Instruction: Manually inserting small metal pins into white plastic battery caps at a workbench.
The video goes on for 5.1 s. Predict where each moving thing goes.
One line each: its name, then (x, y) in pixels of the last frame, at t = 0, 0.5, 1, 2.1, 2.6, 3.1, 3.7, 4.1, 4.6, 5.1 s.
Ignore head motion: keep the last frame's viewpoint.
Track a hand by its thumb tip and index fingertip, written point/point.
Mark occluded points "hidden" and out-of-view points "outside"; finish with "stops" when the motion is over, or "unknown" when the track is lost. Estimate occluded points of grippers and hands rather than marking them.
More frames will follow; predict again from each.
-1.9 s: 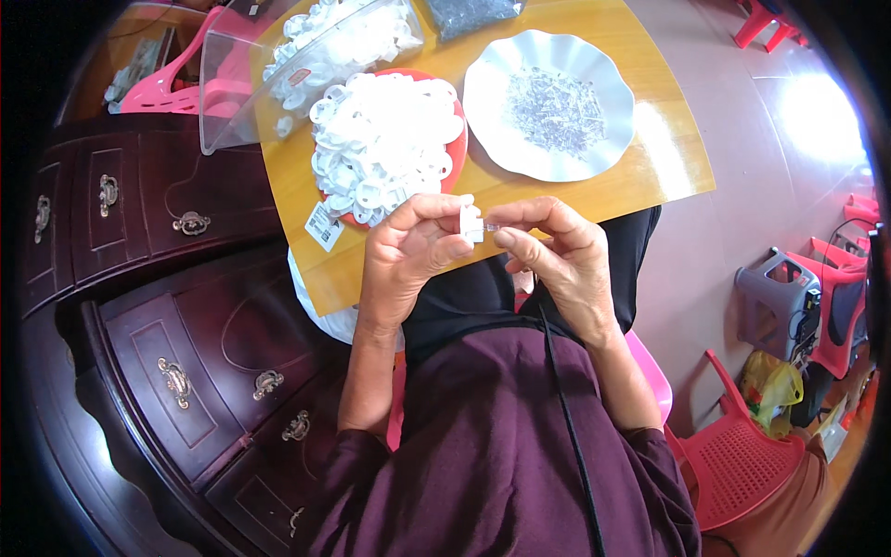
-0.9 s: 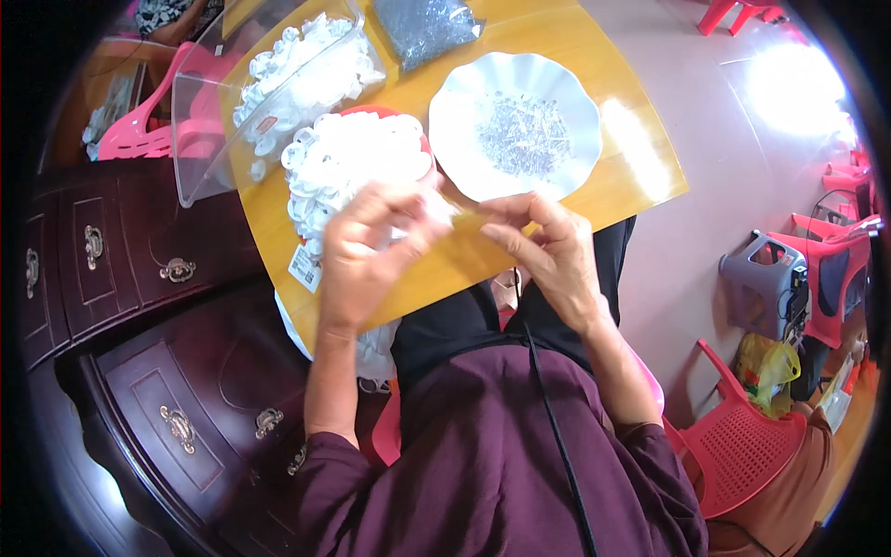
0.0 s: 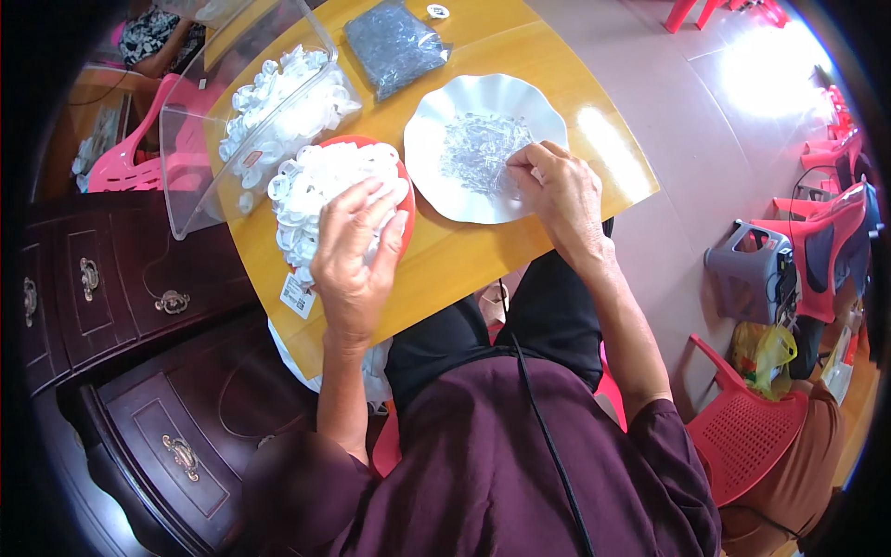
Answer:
white plastic battery cap: hidden hidden hidden hidden hidden (399, 259) (410, 261) (414, 265) (421, 271) (428, 270)
small metal pin: hidden hidden (457, 256) (429, 289) (431, 270) (418, 269) (427, 263) (432, 266) (438, 269) (442, 270)
left hand: (399, 215)/(398, 191) (463, 227)/(463, 203) (451, 263)/(445, 243) (416, 293)/(418, 284) (386, 268)/(369, 244) (412, 271)/(389, 263) (417, 281)/(405, 271) (426, 282)/(413, 276) (423, 290)/(402, 265) (427, 294)/(411, 260)
right hand: (516, 172)/(517, 164) (517, 169)/(511, 170) (466, 253)/(466, 251) (439, 297)/(433, 285) (447, 271)/(445, 273) (434, 272)/(430, 268) (441, 272)/(438, 271) (445, 273)/(441, 274) (451, 272)/(446, 272) (454, 270)/(453, 265)

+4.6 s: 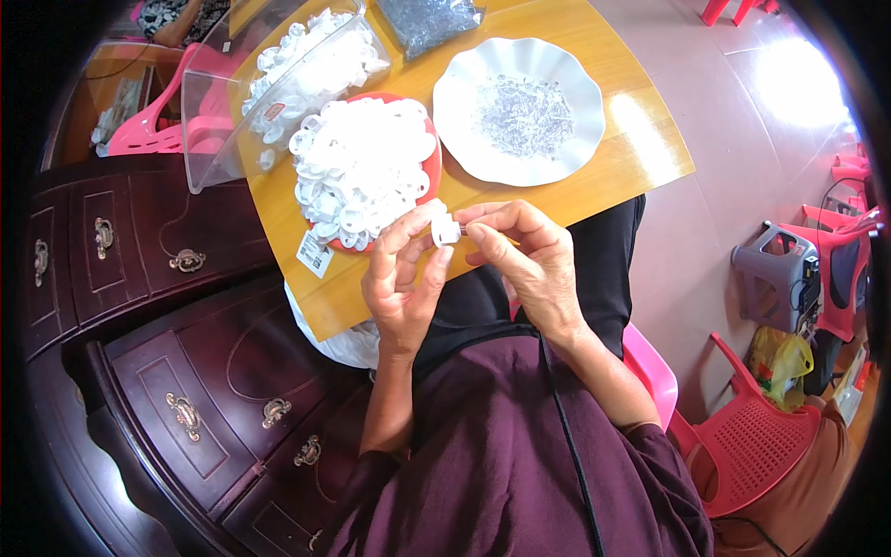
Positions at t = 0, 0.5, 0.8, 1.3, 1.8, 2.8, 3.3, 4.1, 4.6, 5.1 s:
white plastic battery cap: (444, 228) (452, 229) (458, 236) (472, 232) (269, 59) hidden hidden hidden hidden hidden
white plastic battery cap: hidden hidden hidden hidden hidden hidden hidden hidden (355, 227) (403, 249)
small metal pin: hidden hidden hidden hidden hidden hidden (465, 224) (447, 250) (435, 253) (426, 256)
left hand: (446, 250)/(424, 220) (450, 254)/(435, 217) (457, 260)/(443, 226) (473, 256)/(464, 226) (279, 76)/(260, 55) (464, 183)/(461, 160) (447, 228)/(445, 227) (370, 236)/(349, 207) (366, 240)/(340, 213) (378, 260)/(395, 218)
right hand: (476, 231)/(471, 231) (480, 230)/(478, 225) (483, 234)/(483, 231) (489, 236)/(490, 235) (504, 151)/(505, 135) (499, 164)/(504, 151) (474, 235)/(476, 219) (455, 252)/(457, 250) (448, 257)/(451, 253) (441, 266)/(443, 252)

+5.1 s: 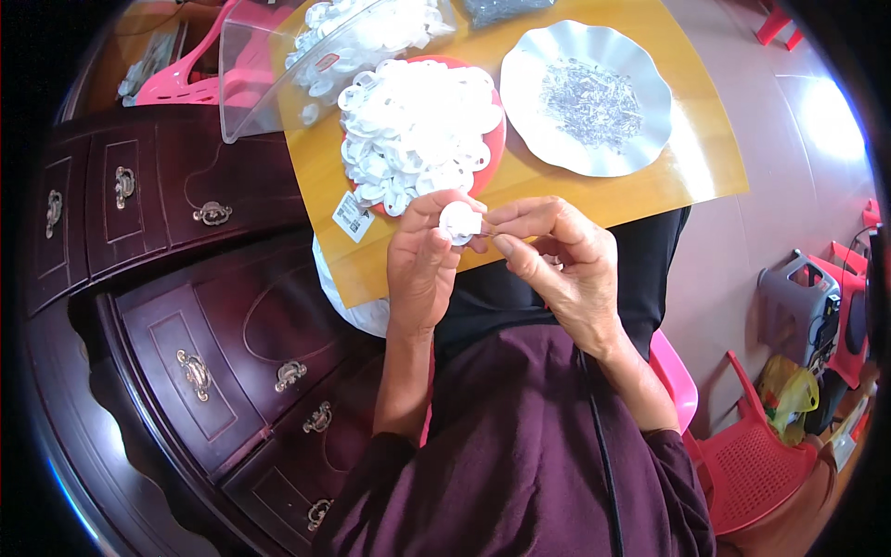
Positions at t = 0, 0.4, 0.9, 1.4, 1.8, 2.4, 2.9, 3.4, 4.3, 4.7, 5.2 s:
white plastic battery cap: (459, 223) (474, 220) (479, 224) (482, 225) (488, 224) (517, 214) (512, 213) (524, 224) (304, 3) hidden hidden
small metal pin: (486, 234) (492, 238) (497, 238) (500, 239) (506, 236) (528, 222) (533, 217) (537, 225) hidden hidden hidden
left hand: (433, 232)/(453, 190) (443, 222)/(465, 186) (447, 220)/(478, 193) (454, 217)/(485, 196) (466, 218)/(488, 196) (509, 227)/(508, 190) (511, 236)/(507, 188) (524, 248)/(519, 201) (300, 16)/outside (374, 145)/(369, 117) (397, 207)/(396, 187)
right hand: (501, 247)/(504, 233) (504, 251)/(512, 236) (508, 253)/(517, 239) (511, 252)/(518, 239) (517, 249)/(524, 234) (533, 234)/(537, 220) (543, 230)/(545, 218) (547, 234)/(547, 233) (620, 174)/(623, 155) (616, 181)/(623, 166) (624, 179)/(628, 170)

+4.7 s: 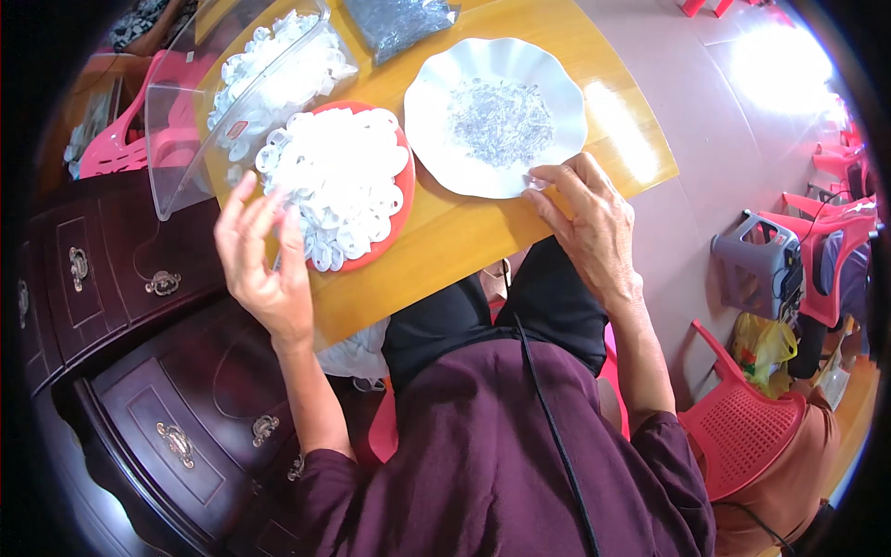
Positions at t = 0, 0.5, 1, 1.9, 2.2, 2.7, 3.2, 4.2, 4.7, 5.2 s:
white plastic battery cap: hidden hidden hidden (356, 253) (375, 270) (384, 273) (388, 277) (427, 292) (468, 316) (456, 353)
small metal pin: hidden hidden hidden (428, 249) (408, 272) (404, 284) (406, 287) (438, 304) (479, 321) (469, 360)
left hand: (290, 209)/(279, 184) (324, 262)/(318, 244) (365, 245)/(333, 229) (361, 276)/(335, 240) (345, 286)/(371, 237) (346, 277)/(382, 240) (354, 283)/(388, 243) (418, 292)/(428, 265) (463, 335)/(461, 287) (455, 369)/(452, 331)
right hand: (534, 195)/(539, 178) (542, 190)/(545, 181) (548, 192)/(553, 185) (445, 256)/(446, 245) (427, 283)/(433, 269) (421, 296)/(423, 284) (424, 299)/(426, 288) (449, 310)/(457, 300) (486, 328)/(486, 320) (478, 364)/(480, 356)

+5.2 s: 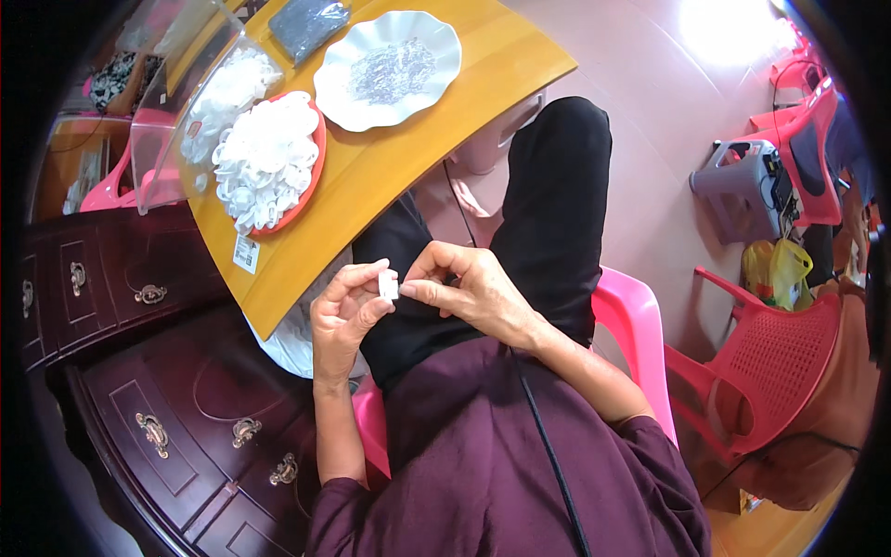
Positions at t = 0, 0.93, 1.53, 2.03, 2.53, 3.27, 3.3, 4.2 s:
white plastic battery cap: (388, 285) (409, 275) (210, 112) hidden hidden hidden hidden hidden
small metal pin: (400, 287) (419, 275) hidden hidden hidden hidden hidden hidden
left hand: (389, 302)/(381, 263) (412, 296)/(405, 262) (223, 137)/(213, 112) (233, 127)/(221, 105) (255, 230)/(242, 213) (233, 174)/(217, 156) (235, 172)/(219, 154) (307, 170)/(273, 158)
right hand: (408, 287)/(413, 283) (425, 276)/(432, 278) (429, 98)/(435, 77) (434, 83)/(429, 65) (387, 49)/(397, 47) (384, 55)/(388, 51) (384, 54)/(388, 51) (358, 100)/(355, 99)

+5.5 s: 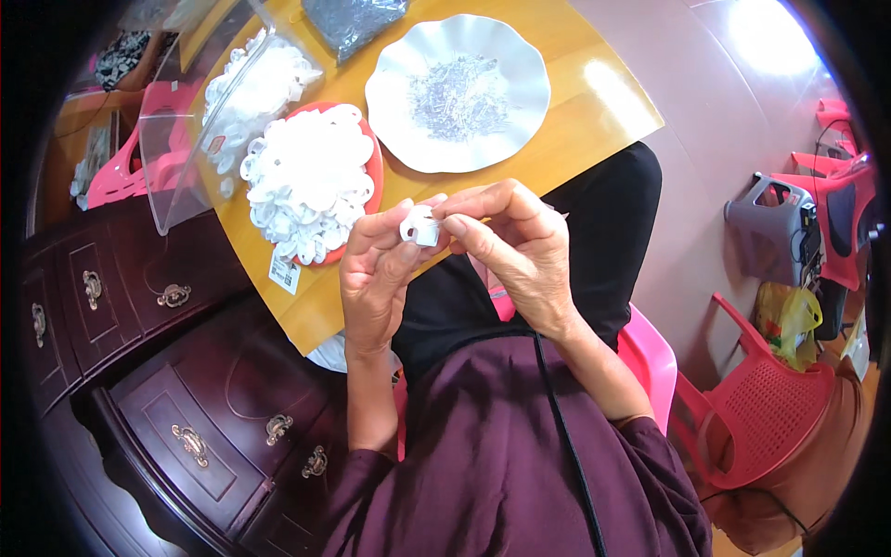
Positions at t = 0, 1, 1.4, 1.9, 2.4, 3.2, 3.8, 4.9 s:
white plastic battery cap: (420, 227) (433, 218) (430, 220) (430, 220) (430, 222) (436, 222) (443, 222) hidden
small metal pin: (437, 220) (447, 216) (446, 219) (446, 218) (444, 220) (452, 210) (457, 218) hidden
left hand: (409, 246)/(406, 203) (442, 247)/(413, 204) (442, 245)/(412, 204) (443, 248)/(411, 206) (443, 249)/(410, 208) (446, 248)/(420, 211) (447, 249)/(428, 209) (218, 122)/(198, 94)
right hand: (455, 223)/(456, 212) (462, 213)/(464, 211) (462, 216)/(463, 211) (459, 218)/(460, 214) (457, 222)/(459, 218) (469, 212)/(467, 217) (471, 218)/(470, 214) (488, 97)/(485, 80)

